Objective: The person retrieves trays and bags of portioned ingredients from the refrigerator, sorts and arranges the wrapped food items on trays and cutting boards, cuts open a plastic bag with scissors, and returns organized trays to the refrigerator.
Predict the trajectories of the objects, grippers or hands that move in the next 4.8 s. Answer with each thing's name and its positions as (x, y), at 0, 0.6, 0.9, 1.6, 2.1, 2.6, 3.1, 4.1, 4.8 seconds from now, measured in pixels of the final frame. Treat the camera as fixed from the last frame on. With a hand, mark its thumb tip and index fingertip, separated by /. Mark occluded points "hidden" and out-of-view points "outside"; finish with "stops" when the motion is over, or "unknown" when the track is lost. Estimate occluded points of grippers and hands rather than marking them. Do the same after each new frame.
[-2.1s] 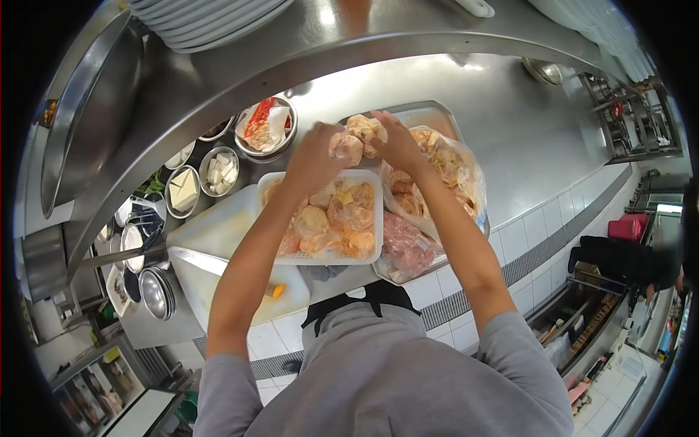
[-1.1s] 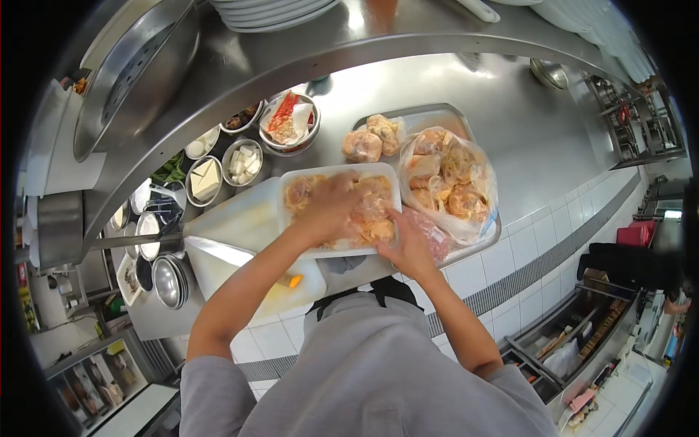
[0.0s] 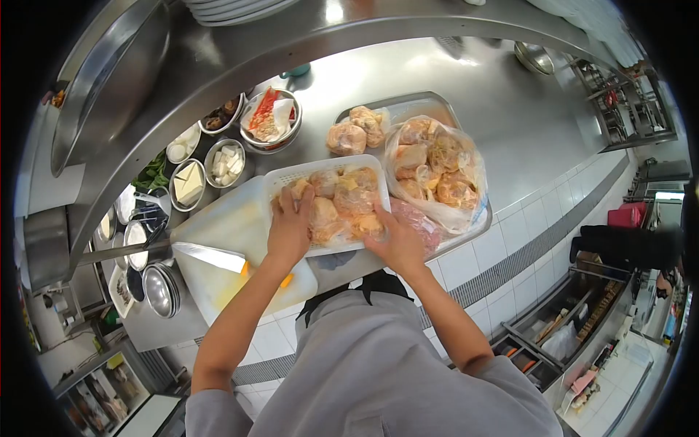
wrapped chicken portion: (295, 194) (223, 212) (224, 220) (221, 225) stops
wrapped chicken portion: (323, 182) (323, 182) (323, 182) (278, 208) (252, 252) stops
wrapped chicken portion: (323, 212) (323, 212) (323, 212) hidden hidden (304, 222) (311, 202) (235, 235) hidden
wrapped chicken portion: hidden (321, 182) (321, 182) hidden hidden (317, 186) (313, 183) (244, 211) (247, 205)
left hand: (307, 223)/(311, 188) (238, 230)/(226, 199) (262, 225)/(255, 199) (273, 222)/(271, 201) (254, 270)/(246, 252) (263, 269)/(247, 247) (329, 218)/(304, 182) (258, 241)/(227, 224) (265, 236)/(227, 209)
right hand: (368, 238)/(380, 205) (365, 239)/(378, 206) (334, 234)/(336, 194) (314, 216)/(310, 199) (314, 220)/(309, 202) (312, 202)/(318, 192) (321, 204)/(316, 192) (242, 233)/(232, 223) (464, 205)/(466, 184)

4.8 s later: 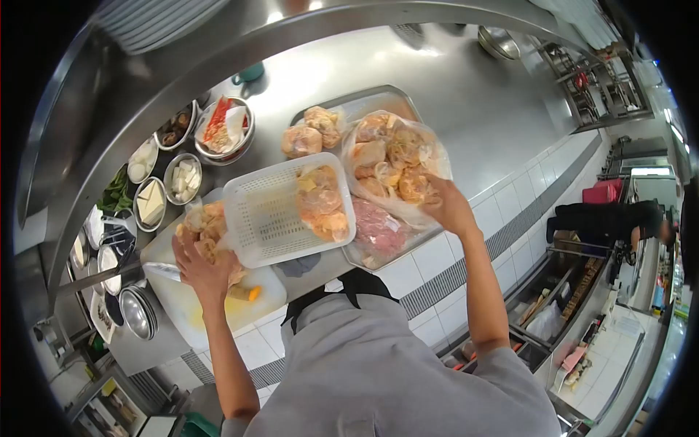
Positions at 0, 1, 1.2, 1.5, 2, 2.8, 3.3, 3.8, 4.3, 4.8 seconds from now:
wrapped chicken portion: (370, 156) (360, 120) (279, 173) (283, 217) (287, 221) hidden hidden hidden hidden hidden
wrapped chicken portion: (415, 186) (428, 169) (357, 145) (289, 180) (282, 182) stops
wrapped chicken portion: hidden hidden hidden (401, 148) (401, 145) (275, 214) (277, 213) hidden hidden hidden
wrapped chicken portion: hidden hidden hidden hidden hidden hidden (400, 140) (406, 128) (248, 201) (249, 195)
left hand: (227, 250)/(186, 228) (374, 143)/(360, 116) (299, 187)/(278, 165) (291, 226)/(263, 204) (289, 222)/(265, 184) (279, 206)/(267, 191) (285, 228)/(258, 208) (327, 231)/(270, 199) (327, 233)/(290, 205) (272, 229)/(265, 209)
right hand: (427, 200)/(428, 178) (426, 184)/(437, 169) (364, 168)/(370, 136) (285, 198)/(274, 186) (408, 156)/(405, 132) (273, 240)/(278, 227) (391, 150)/(394, 134) (404, 140)/(407, 118) (247, 213)/(244, 201) (372, 129)/(388, 120)

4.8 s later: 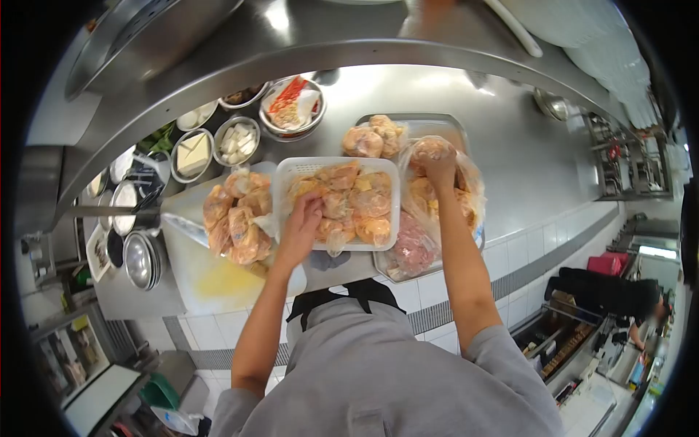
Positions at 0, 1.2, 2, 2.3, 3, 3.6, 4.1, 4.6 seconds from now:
large clear plastic bag of chicken portions: (442, 190) (442, 190) (442, 190) (442, 190) (442, 190) (441, 193) (451, 208) (443, 202)
wrapped chicken portion: (431, 153) (315, 207) (300, 208) (300, 208) hidden hidden hidden hidden
wrapped chicken portion: hidden (431, 195) (455, 196) (404, 194) (315, 223) (304, 229) stops
left hand: (319, 217)/(316, 196) (305, 178)/(315, 178) (289, 213)/(313, 186) (288, 205)/(311, 183) (294, 233)/(303, 210) (403, 235)/(417, 218) (450, 266)/(452, 255) (435, 239)/(440, 215)
right hand: (429, 152)/(445, 148) (327, 215)/(318, 202) (463, 190)/(464, 189) (420, 189)/(416, 186) (306, 232)/(307, 227) (475, 219)/(485, 209) (489, 231)/(497, 219) (470, 235)/(489, 205)

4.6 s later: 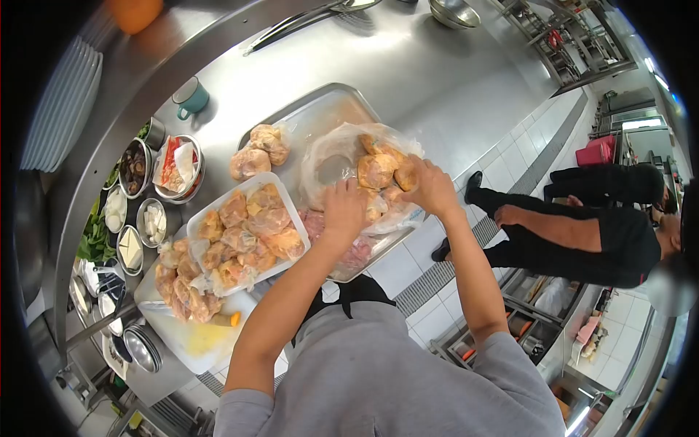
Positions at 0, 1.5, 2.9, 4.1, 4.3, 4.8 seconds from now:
large clear plastic bag of chicken portions: (363, 177) (355, 183) (342, 185) stops
wrapped chicken portion: (186, 291) (186, 291) (186, 291) (187, 289) (190, 285) (172, 296)
wrapped chicken portion: (176, 256) (176, 256) (176, 256) (171, 258) (177, 253) (159, 275)
wrapped chicken portion: (407, 175) (434, 158) (235, 253) hidden hidden hidden
left hand: (365, 221)/(358, 194) (346, 204)/(342, 187) (213, 271)/(200, 241) (194, 299)/(174, 297) (196, 297)/(173, 294) (176, 308)/(165, 302)
right hand: (402, 201)/(409, 158) (445, 163)/(445, 148) (233, 269)/(234, 261) (173, 276)/(163, 246) (185, 273)/(167, 246) (167, 291)/(148, 266)

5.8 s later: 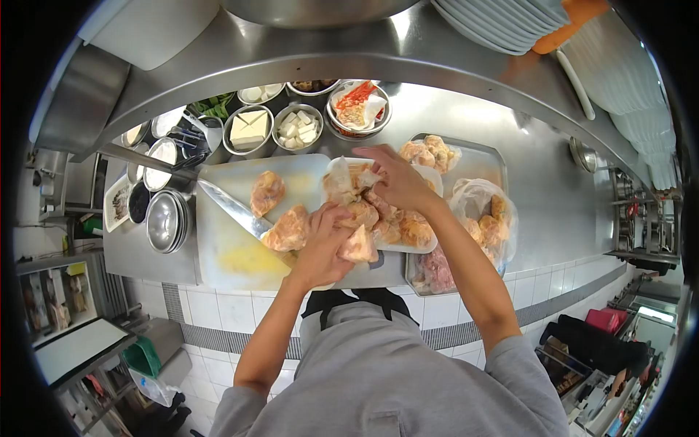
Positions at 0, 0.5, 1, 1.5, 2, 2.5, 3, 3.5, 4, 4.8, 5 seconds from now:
wrapped chicken portion: (416, 154) (416, 154) (416, 154) (416, 154) (416, 154) (416, 154) (416, 154) (416, 154) (416, 154) (420, 151) (456, 165)
wrapped chicken portion: (439, 152) (439, 152) (439, 152) (439, 152) (439, 152) (439, 152) (439, 152) (439, 152) (439, 152) (437, 148) (458, 147)
wrapped chicken portion: (266, 193) (266, 193) (266, 193) (266, 193) (266, 193) (266, 193) (266, 193) (261, 182) (399, 191) (394, 208) (394, 208)
wrapped chicken portion: (286, 229) (286, 229) (290, 227) (283, 213) (373, 203) (365, 198) stops
wrapped chicken portion: (357, 240) (349, 220) stops
left hand: (351, 256)/(354, 231) (395, 217)/(375, 185) (296, 240)/(283, 212) (288, 235)/(282, 208) (364, 212)/(369, 186) (361, 205)/(358, 178) (278, 189)/(264, 159) (267, 191)/(258, 168) (398, 223)/(406, 189) (385, 247)/(400, 201) (384, 247)/(391, 188)
right hand: (378, 185)/(361, 169) (391, 178)/(394, 161) (359, 235)/(362, 200) (380, 244)/(380, 211) (370, 243)/(401, 205) (357, 230)/(385, 196) (373, 242)/(402, 205) (383, 247)/(395, 215) (382, 244)/(412, 213) (414, 159)/(421, 143) (451, 161)/(458, 142)

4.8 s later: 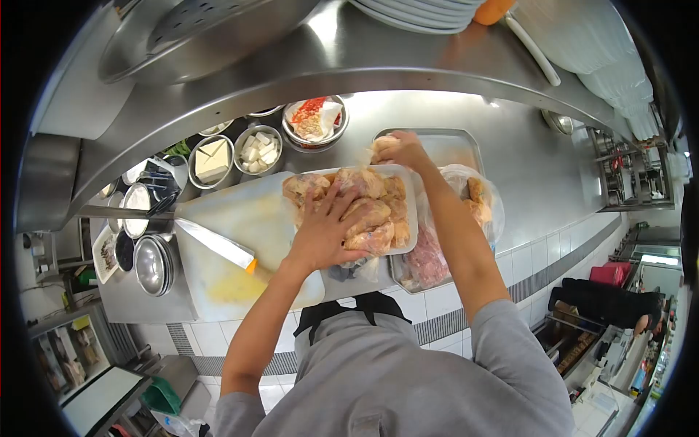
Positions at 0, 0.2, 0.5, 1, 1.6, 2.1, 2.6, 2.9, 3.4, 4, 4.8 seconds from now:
white perforated plastic basket: (354, 212) (354, 212) (354, 212) (354, 212) (354, 212) (352, 218) (302, 280) (221, 377) (177, 433) (135, 400) (109, 358)
wrapped chicken portion: (384, 149) (422, 157) (391, 219) (388, 230) (388, 230) (398, 230) (342, 281) (222, 404) (158, 436) (115, 390) (98, 352)
wrapped chicken portion: (402, 142) (422, 138) (380, 193) (383, 195) (383, 195) (394, 194) (302, 252) (183, 389) (143, 434) (109, 395) (91, 352)
wrapped chicken portion: (367, 214) (367, 214) (367, 214) (367, 214) (367, 214) (367, 222) (301, 297) (209, 413) outside (123, 405) (100, 362)
wrapped chicken portion: (326, 214) (326, 214) (326, 214) (326, 214) (326, 214) (332, 219) (263, 321) (201, 426) outside (133, 419) (105, 371)
wrapped chicken portion: (317, 241) (317, 241) (317, 241) (317, 241) (317, 241) (322, 255) (295, 340) (239, 427) outside (150, 415) (109, 359)
wrapped chicken portion: (306, 188) (306, 188) (306, 188) (306, 188) (306, 188) (315, 191) (236, 294) (182, 404) outside (137, 423) (111, 378)
left hand: (363, 255)/(369, 206) (361, 256)/(356, 196) (350, 250)/(325, 184) (350, 250)/(333, 191) (305, 214)/(283, 181) (295, 232)/(296, 222) (255, 318)/(251, 308) (216, 406)/(209, 397) outside (155, 416)/(158, 409) (115, 371)/(117, 365)
right hand: (380, 158)/(385, 140) (417, 154)/(421, 132) (396, 229)/(385, 181) (384, 218)/(389, 172) (407, 203)/(428, 181) (412, 200)/(408, 209) (348, 220)/(356, 232) (220, 327)/(235, 333) (144, 404)/(154, 404) (105, 386)/(107, 378) (82, 346)/(85, 341)

